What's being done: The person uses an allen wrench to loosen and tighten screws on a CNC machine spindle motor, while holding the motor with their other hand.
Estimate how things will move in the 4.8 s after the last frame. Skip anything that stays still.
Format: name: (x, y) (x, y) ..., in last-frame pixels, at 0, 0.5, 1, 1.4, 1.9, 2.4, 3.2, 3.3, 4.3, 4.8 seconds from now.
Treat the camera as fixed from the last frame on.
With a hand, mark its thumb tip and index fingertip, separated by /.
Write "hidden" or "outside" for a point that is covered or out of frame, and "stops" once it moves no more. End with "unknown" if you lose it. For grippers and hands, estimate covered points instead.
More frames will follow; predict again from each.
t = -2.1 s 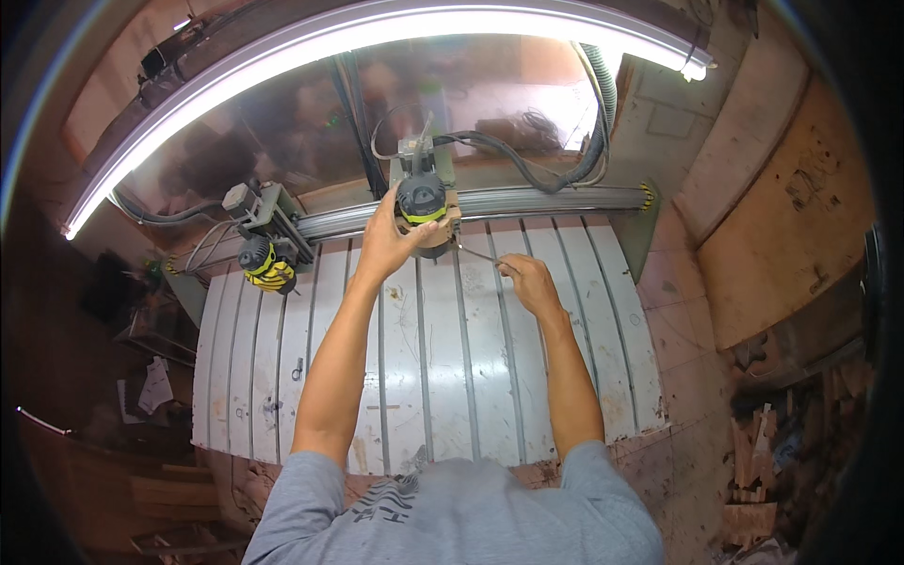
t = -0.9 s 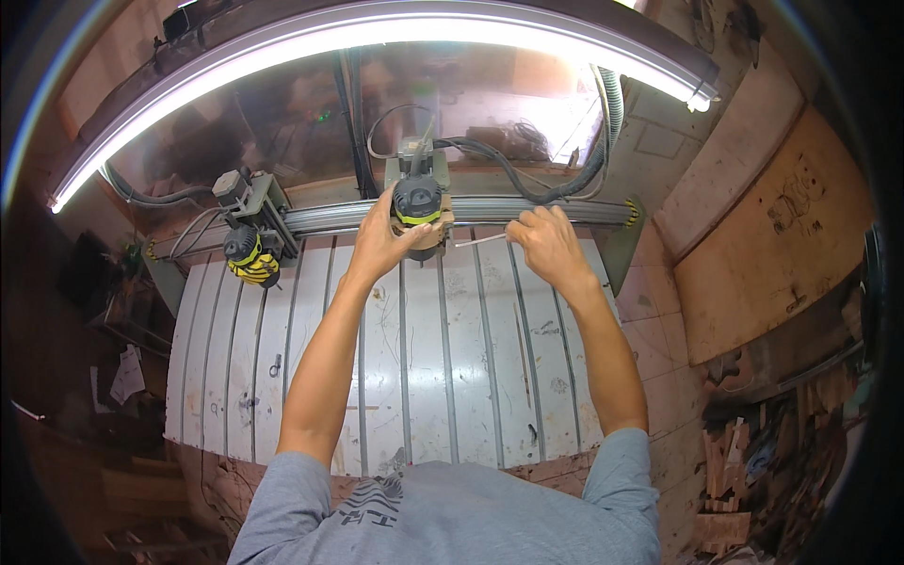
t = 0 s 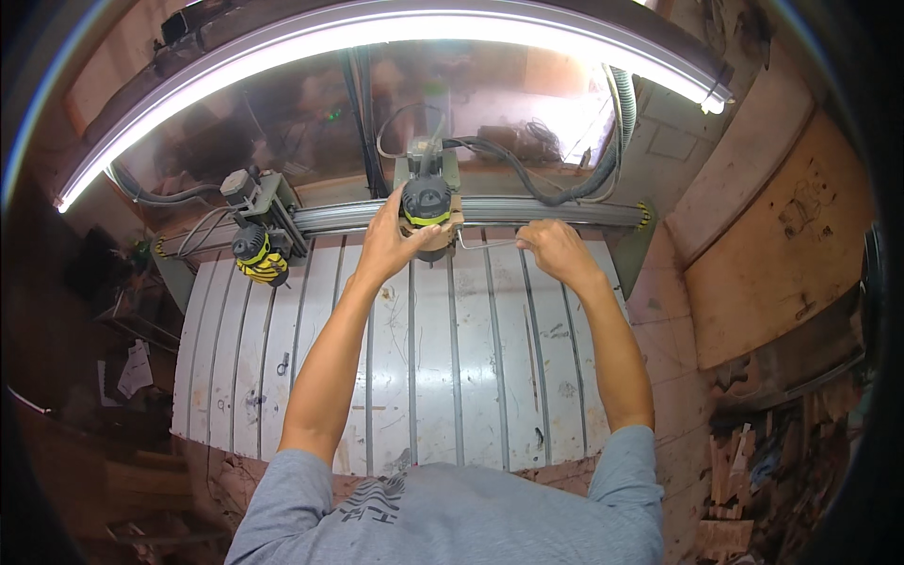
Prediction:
metal L-shaped allen wrench: (496, 244) (494, 237) (483, 258) (477, 267) (448, 244) (429, 229) hidden hidden (416, 228) (411, 238)
left hand: (438, 231)/(405, 186) (437, 232)/(404, 186) (438, 232)/(405, 186) (402, 230)/(385, 210) (407, 244)/(419, 251) (407, 242)/(418, 249) (404, 243)/(408, 242) (405, 243)/(408, 242) (405, 237)/(416, 243) (409, 247)/(418, 250)
right hand: (522, 243)/(529, 242) (517, 233)/(529, 232) (493, 269)/(493, 271) (499, 275)/(499, 273) (455, 240)/(470, 231) (439, 217)/(442, 211) (369, 223)/(377, 220) (371, 224)/(378, 221) (417, 216)/(420, 209) (413, 221)/(413, 218)

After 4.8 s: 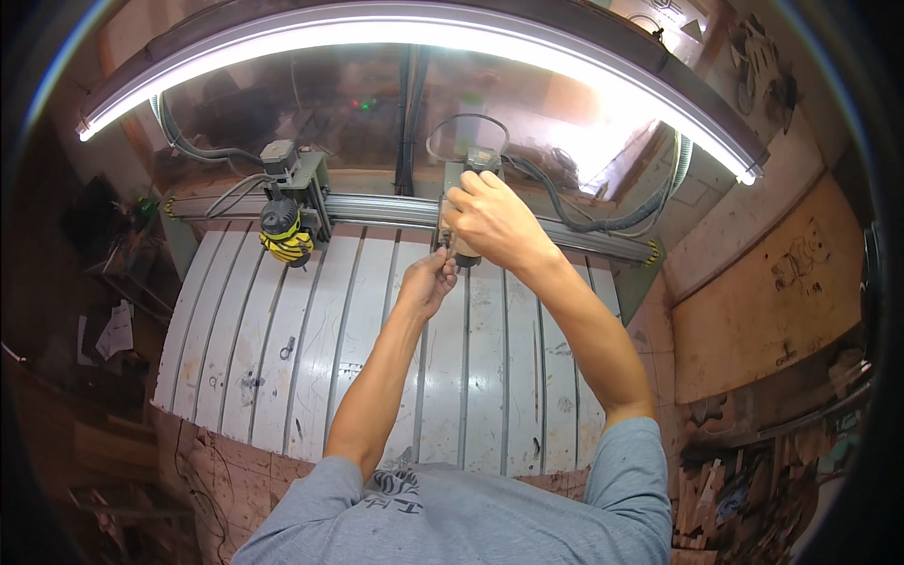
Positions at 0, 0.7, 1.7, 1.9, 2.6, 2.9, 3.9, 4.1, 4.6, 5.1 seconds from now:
metal L-shaped allen wrench: (452, 240) (480, 243) (384, 229) (417, 215) (495, 242) (475, 258) (470, 240) (486, 237) (470, 278) (470, 277)
left hand: (443, 249)/(451, 253) (444, 241)/(451, 251) (421, 244)/(416, 248) (438, 241)/(425, 237) (450, 231)/(436, 215) (425, 248)/(434, 260) (436, 241)/(442, 249) (436, 239)/(443, 249) (438, 241)/(436, 258) (432, 237)/(430, 246)
right hand: (464, 225)/(464, 222) (499, 238)/(509, 231) (419, 305)/(416, 305) (461, 272)/(457, 275) (500, 235)/(484, 243) (489, 251)/(479, 259) (494, 220)/(487, 233) (495, 224)/(489, 237) (490, 273)/(480, 280) (489, 275)/(480, 279)

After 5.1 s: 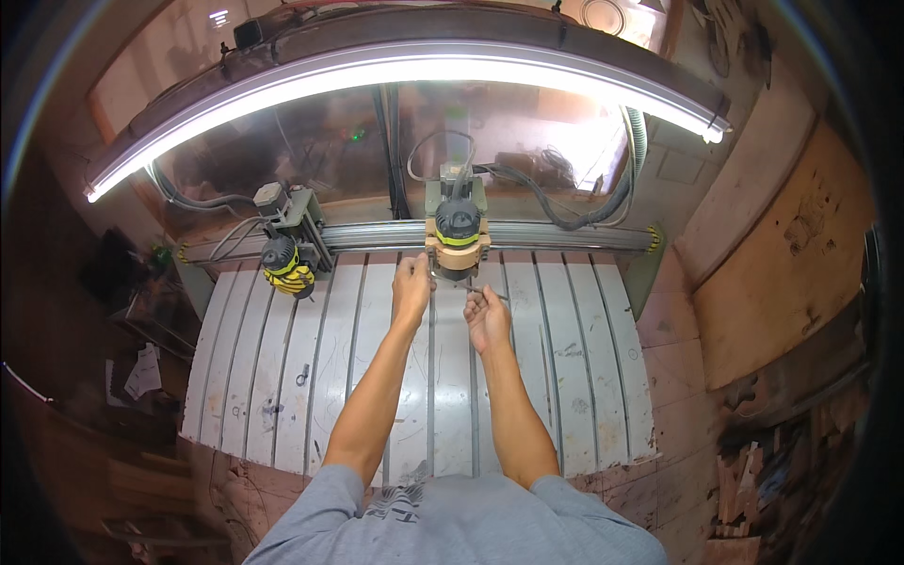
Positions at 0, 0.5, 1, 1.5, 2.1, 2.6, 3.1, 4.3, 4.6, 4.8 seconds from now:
metal L-shaped allen wrench: (469, 290) (470, 322) (498, 356) (497, 363) (492, 374) (498, 377) (511, 385) (529, 416) (535, 418) (537, 418)
left hand: (426, 255)/(426, 264) (430, 238)/(431, 249) (431, 238)/(432, 247) (432, 239)/(431, 246) (425, 239)/(432, 244) (454, 234)/(420, 220) (476, 234)/(440, 207) (468, 230)/(432, 204) stops
right hand: (488, 285)/(479, 291) (496, 314)/(486, 320) (520, 348)/(510, 355) (518, 353)/(507, 360) (516, 362)/(505, 370) (520, 365)/(509, 373) (533, 374)/(522, 382) (548, 404)/(538, 411) (555, 408)/(544, 416) (556, 409)/(545, 417)

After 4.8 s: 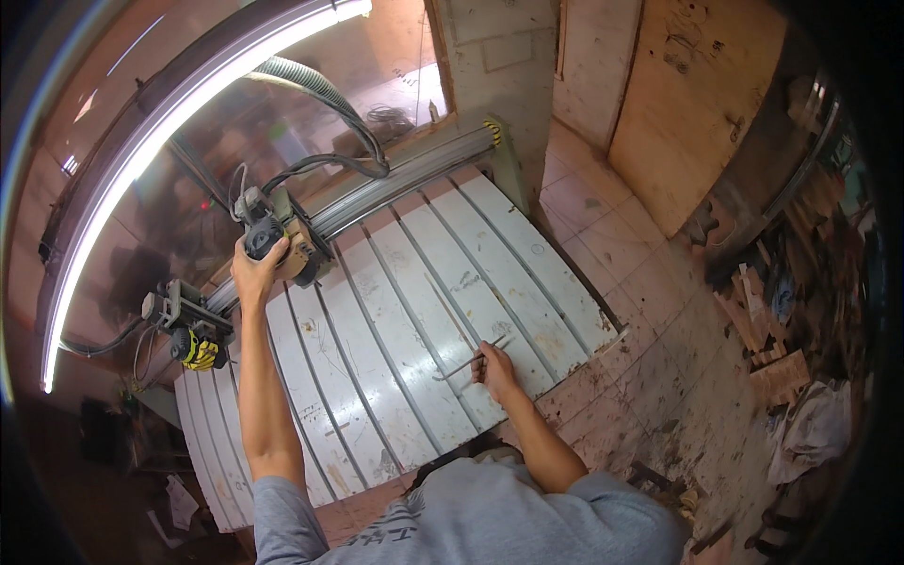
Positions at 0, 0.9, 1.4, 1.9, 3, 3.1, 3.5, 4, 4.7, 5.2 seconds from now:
metal L-shaped allen wrench: (470, 360) (614, 302) (572, 305) (572, 305) (639, 307) (651, 347) (633, 420) (627, 412) (602, 331) (515, 325)
left hand: (285, 239)/(254, 235) (262, 233)/(244, 231) (245, 251)/(239, 247) (236, 256)/(229, 252) (303, 225)/(281, 225) (299, 220)/(275, 220) (259, 231)/(231, 231) (278, 234)/(246, 232) (418, 443)/(389, 443) (528, 548)/(520, 559)
right hand: (484, 342)/(478, 355) (610, 315)/(615, 318) (576, 317)/(578, 315) (577, 318)/(580, 316) (635, 310)/(634, 318) (645, 339)/(642, 347) (627, 418)/(620, 427) (622, 415)/(616, 417) (604, 343)/(594, 338) (523, 333)/(513, 337)

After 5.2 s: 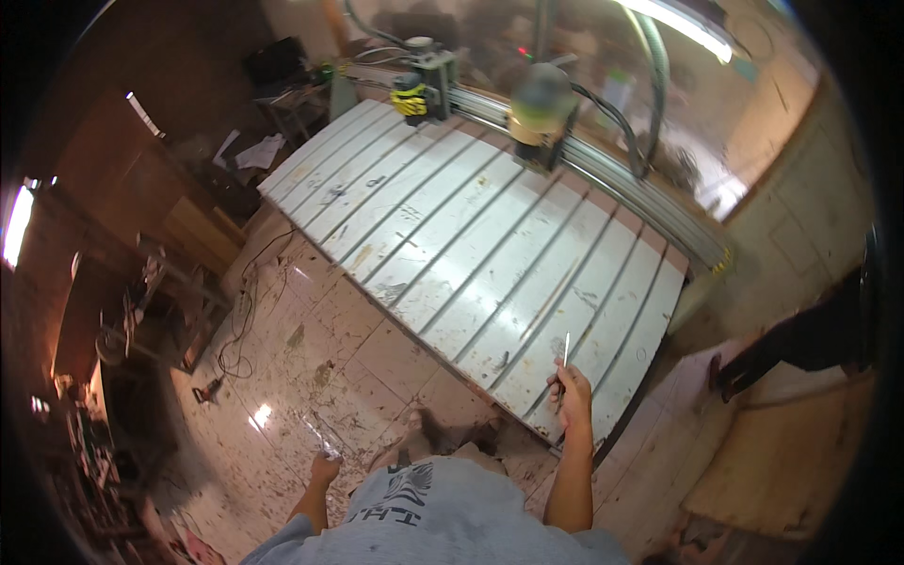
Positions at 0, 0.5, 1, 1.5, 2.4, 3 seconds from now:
metal L-shaped allen wrench: (565, 359) (458, 405) (429, 433) (432, 350) (409, 281) (410, 422)
left hand: (343, 458)/(329, 454) (347, 458)/(336, 454) (348, 446)/(348, 447) (337, 454)/(333, 454) (306, 383)/(301, 393) (346, 334)/(348, 332)
right hand: (560, 368)/(553, 363) (459, 410)/(451, 406) (428, 440)/(423, 440) (428, 348)/(426, 350) (404, 290)/(407, 287) (398, 436)/(393, 436)

